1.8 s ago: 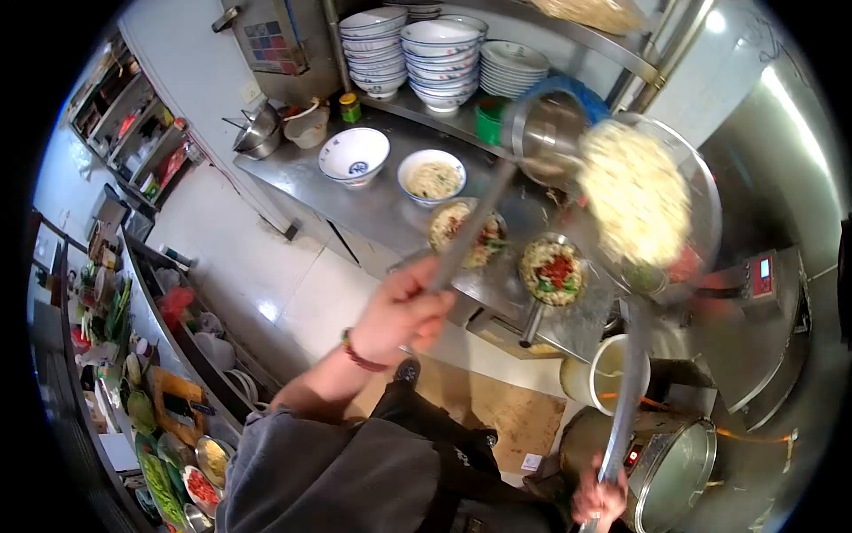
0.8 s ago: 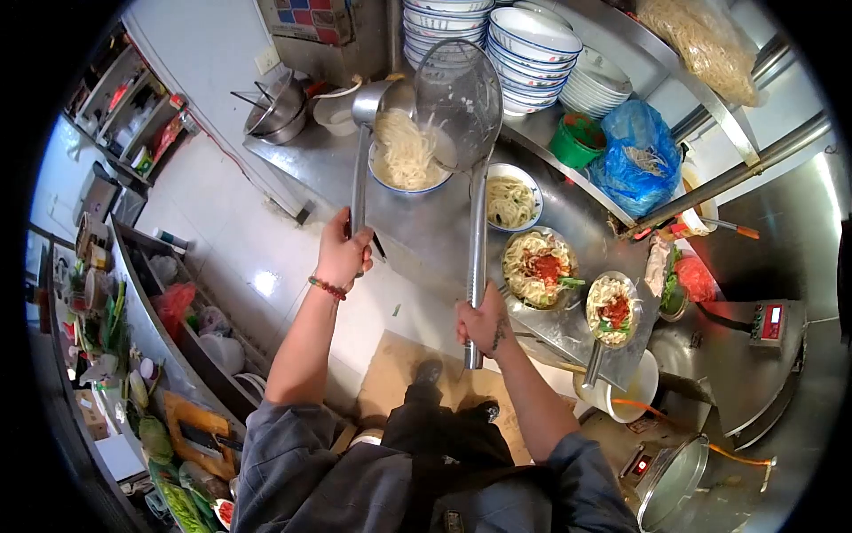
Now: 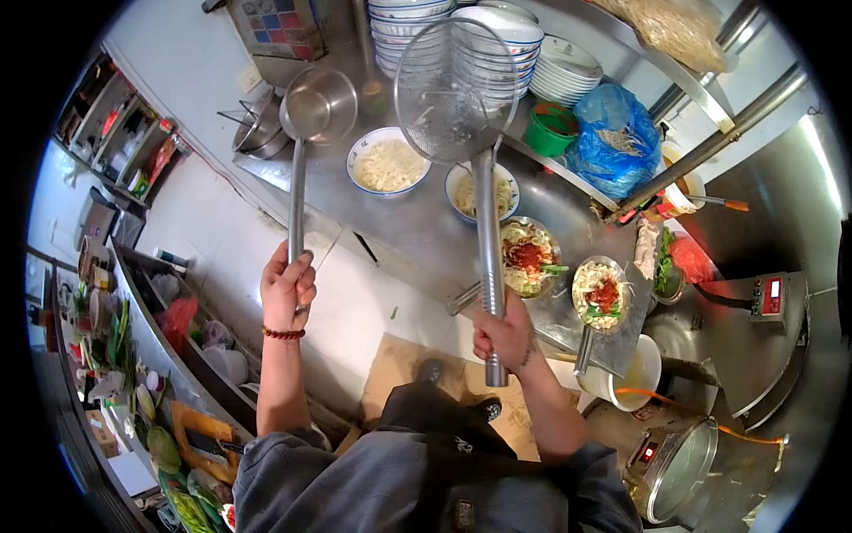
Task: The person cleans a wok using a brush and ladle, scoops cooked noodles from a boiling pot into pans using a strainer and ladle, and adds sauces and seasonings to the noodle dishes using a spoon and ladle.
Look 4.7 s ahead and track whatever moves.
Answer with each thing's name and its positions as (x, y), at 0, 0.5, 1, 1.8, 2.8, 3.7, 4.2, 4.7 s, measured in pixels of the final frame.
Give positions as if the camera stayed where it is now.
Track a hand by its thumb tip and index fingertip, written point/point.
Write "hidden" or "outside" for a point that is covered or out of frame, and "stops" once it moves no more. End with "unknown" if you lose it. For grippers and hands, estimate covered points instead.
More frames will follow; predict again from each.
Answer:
large steel ladle: (306, 136) (401, 112) (477, 200) (674, 254) (711, 235) (604, 222) (295, 157) (281, 169)
long-handled mesh strainer: (463, 120) (705, 329) (636, 374) (618, 393) stops
orange-handled sauce spoon: (716, 201) (716, 201) (716, 201) (713, 208) (728, 214) (683, 234) (455, 150) (464, 139)
left hand: (304, 256)/(303, 236) (359, 292)/(366, 248) (417, 390)/(435, 382) (647, 338)/(636, 318) (694, 292)/(693, 284) (559, 337)/(560, 308) (308, 268)/(303, 253) (297, 280)/(295, 266)
right hand: (475, 315)/(480, 297) (629, 451)/(633, 443) (645, 383)/(642, 382) (731, 225)/(736, 233) (759, 256)/(761, 258) (772, 306)/(774, 296) (536, 179)/(543, 165) (533, 167)/(543, 154)

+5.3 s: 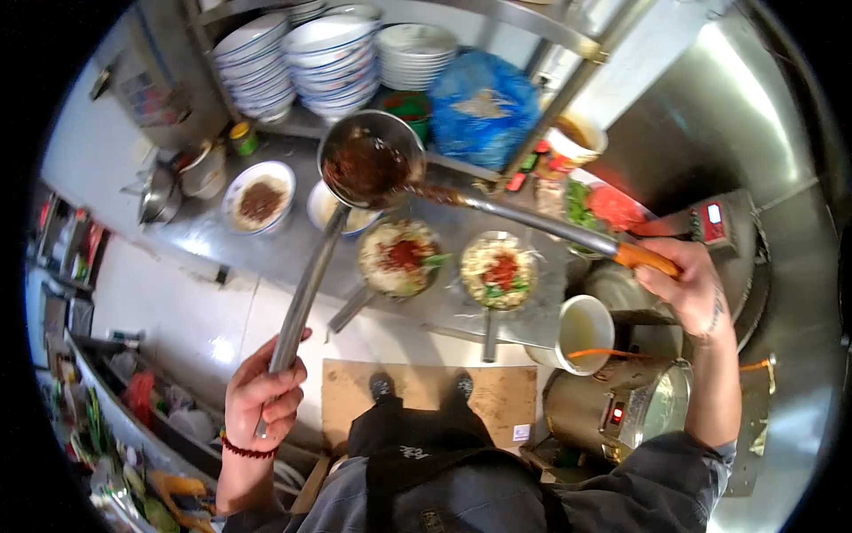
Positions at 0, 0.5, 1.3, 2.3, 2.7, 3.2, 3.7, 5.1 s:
large steel ladle: (349, 200) (592, 220) (686, 416) (699, 410) (517, 252) (256, 188) (242, 166) (538, 181)
orange-handled sauce spoon: (499, 211) (653, 157) (602, 150) stops
left hand: (288, 378)/(303, 334) (541, 334)/(544, 308) (616, 438)/(609, 438) (546, 432)/(542, 430) (349, 392)/(353, 384) (238, 407)/(244, 402) (229, 392)/(235, 387) (285, 382)/(287, 380)
right hand: (638, 272)/(635, 262) (704, 210)/(704, 196) (650, 431)/(647, 436) (682, 472)/(675, 458) (567, 388)/(538, 370) (293, 237)/(301, 245) (276, 209)/(283, 210) (543, 333)/(560, 310)

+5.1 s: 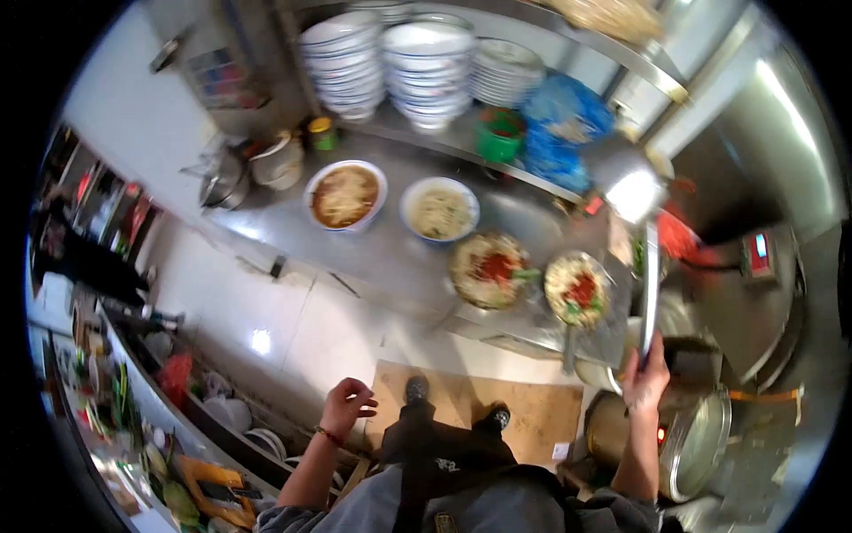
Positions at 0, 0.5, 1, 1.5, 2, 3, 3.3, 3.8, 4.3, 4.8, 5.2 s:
large steel ladle: (642, 213) (684, 438) (666, 397) (622, 318) (513, 180) (663, 272) (635, 372) stops
left hand: (369, 392)/(369, 390) (492, 441)/(481, 447) unknown
right hand: (637, 352)/(654, 332) (673, 463)/(672, 466) unknown

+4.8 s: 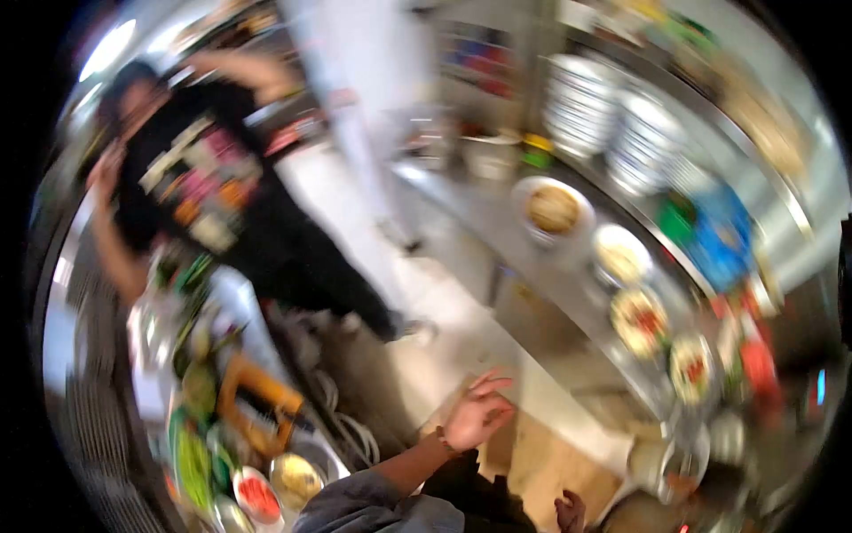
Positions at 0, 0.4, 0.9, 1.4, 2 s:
left hand: (506, 416)/(502, 412) outside outside outside outside
right hand: (555, 502)/(565, 495) outside outside outside outside

